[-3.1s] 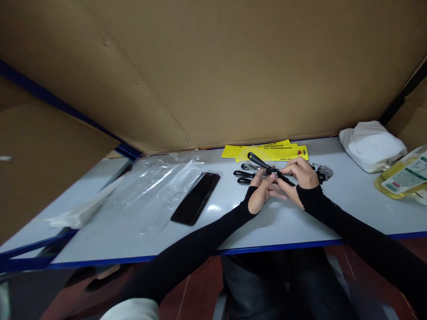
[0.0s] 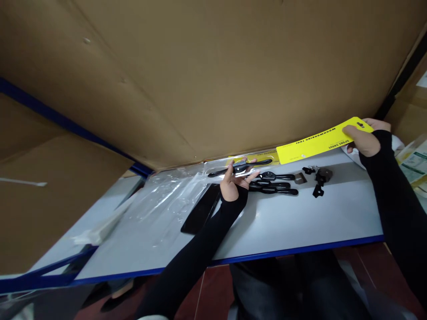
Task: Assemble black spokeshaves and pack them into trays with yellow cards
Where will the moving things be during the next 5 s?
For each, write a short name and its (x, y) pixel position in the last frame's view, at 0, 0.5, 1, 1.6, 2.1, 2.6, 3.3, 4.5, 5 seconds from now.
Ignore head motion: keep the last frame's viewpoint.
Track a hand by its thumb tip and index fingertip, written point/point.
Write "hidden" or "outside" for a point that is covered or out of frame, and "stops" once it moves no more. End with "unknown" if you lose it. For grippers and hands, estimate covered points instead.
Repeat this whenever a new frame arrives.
black spokeshave: (240, 167) (241, 167) (242, 167) (241, 166) (235, 168) (240, 172) (242, 172) (247, 170) (249, 169)
yellow backing card: (324, 141) (323, 143) (322, 143) (313, 146) (307, 150) (294, 156) (287, 162) (295, 156) (298, 155)
left hand: (232, 161)/(236, 158) (232, 162)/(236, 160) (233, 161)/(237, 160) (235, 162)/(238, 162) (242, 162)/(230, 159) (249, 166)/(236, 164) (247, 168)/(239, 166) (245, 163)/(243, 159) (252, 169)/(246, 157)
right hand: (343, 131)/(352, 127) (340, 132)/(349, 128) (342, 131)/(350, 128) (331, 138)/(339, 134) (323, 144)/(330, 141) (305, 148)/(319, 146) (299, 154)/(314, 153) (303, 147)/(318, 148) (307, 148)/(321, 146)

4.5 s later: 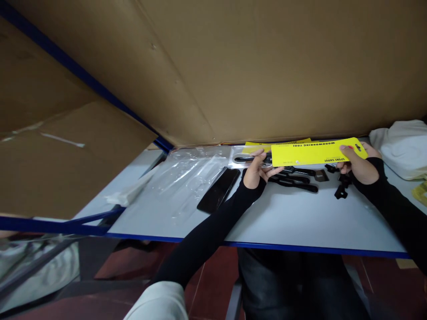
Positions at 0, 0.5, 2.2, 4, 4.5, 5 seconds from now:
black spokeshave: (266, 159) (269, 159) (269, 159) (262, 156) (285, 179) (285, 174)
clear plastic blister tray: (264, 158) (267, 158) (267, 159) (262, 155) (285, 177) (285, 174)
yellow backing card: (319, 152) (323, 152) (333, 153) hidden (334, 156) (335, 157)
left hand: (266, 152)/(263, 148) (273, 159)/(267, 146) (265, 153)/(270, 150) (259, 146)/(262, 147) (287, 164)/(288, 169) (286, 164)/(281, 165)
right hand: (332, 144)/(349, 146) (340, 144)/(352, 144) (351, 145)/(360, 148) unknown

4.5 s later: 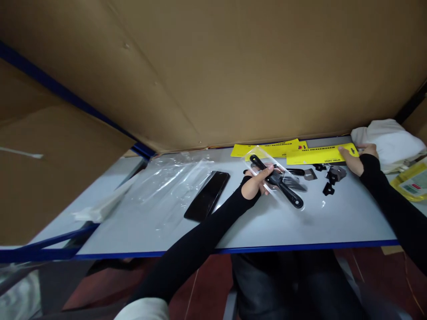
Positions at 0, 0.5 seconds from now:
right hand: (340, 151)/(359, 147) (294, 178)/(293, 173)

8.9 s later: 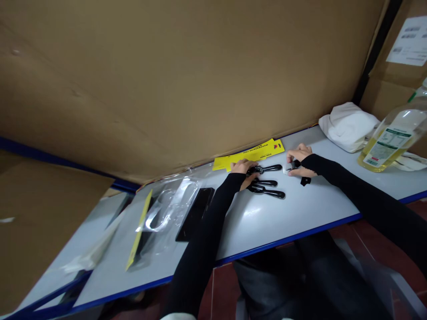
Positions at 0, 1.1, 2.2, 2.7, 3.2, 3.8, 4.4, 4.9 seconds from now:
black spokeshave: (258, 169) (261, 186) (267, 181) (266, 180) (267, 179) (268, 179) (262, 177) (265, 179)
small steel blade: (288, 167) (271, 181) (275, 177) (268, 178) (269, 177) (272, 178) (265, 177) (268, 179)
left hand: (258, 173)/(259, 166) (272, 201)/(278, 193) (263, 173)/(253, 167) (263, 168)/(252, 167) (274, 176)/(269, 175) (269, 175)/(266, 181) (262, 174)/(253, 183) (265, 175)/(259, 181)
right hand: (287, 173)/(288, 163) (271, 184)/(275, 180) (276, 179)/(269, 179) (270, 183)/(270, 186) (268, 176)/(266, 182) (266, 174)/(265, 165) (294, 150)/(295, 148) (296, 169)/(296, 160)

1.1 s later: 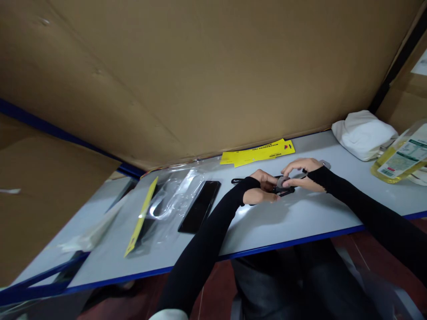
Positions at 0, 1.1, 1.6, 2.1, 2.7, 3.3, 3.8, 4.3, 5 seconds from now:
black spokeshave: (272, 185) (280, 181) (278, 179) (279, 178) (279, 178) (273, 176) (275, 179) (278, 179) (285, 185)
small black cap iron: (310, 166) (310, 166) (310, 166) (310, 166) (310, 166) (310, 166) (309, 167) (302, 172) (288, 182)
left hand: (283, 202)/(288, 194) (278, 172)/(266, 164) (279, 167)/(266, 164) (287, 176)/(280, 174) (282, 174)/(277, 181) (273, 173)/(263, 181) (275, 174)/(269, 180) (277, 174)/(273, 177) (287, 178)/(285, 179)
right hand: (282, 184)/(286, 181) (288, 180)/(280, 178) (282, 183)/(280, 186) (281, 175)/(276, 182) (279, 173)/(276, 164) (306, 152)/(307, 151) (305, 172)/(305, 163) unknown

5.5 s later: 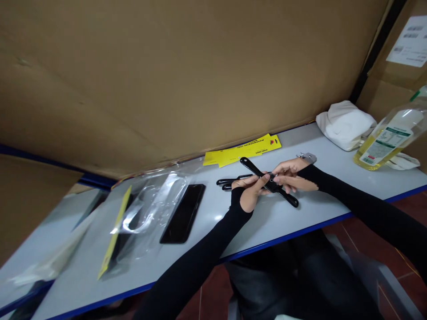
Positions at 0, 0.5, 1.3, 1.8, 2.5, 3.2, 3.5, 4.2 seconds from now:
small silver screw: hidden hidden hidden hidden (298, 157) (269, 177) (270, 180) (271, 183)
right hand: (271, 181)/(272, 178) (270, 182)/(270, 181) (299, 156)/(296, 155) (300, 160)/(295, 164) (294, 160)/(291, 160) (272, 179)/(270, 180) (272, 182)/(270, 181) (274, 182)/(274, 190)

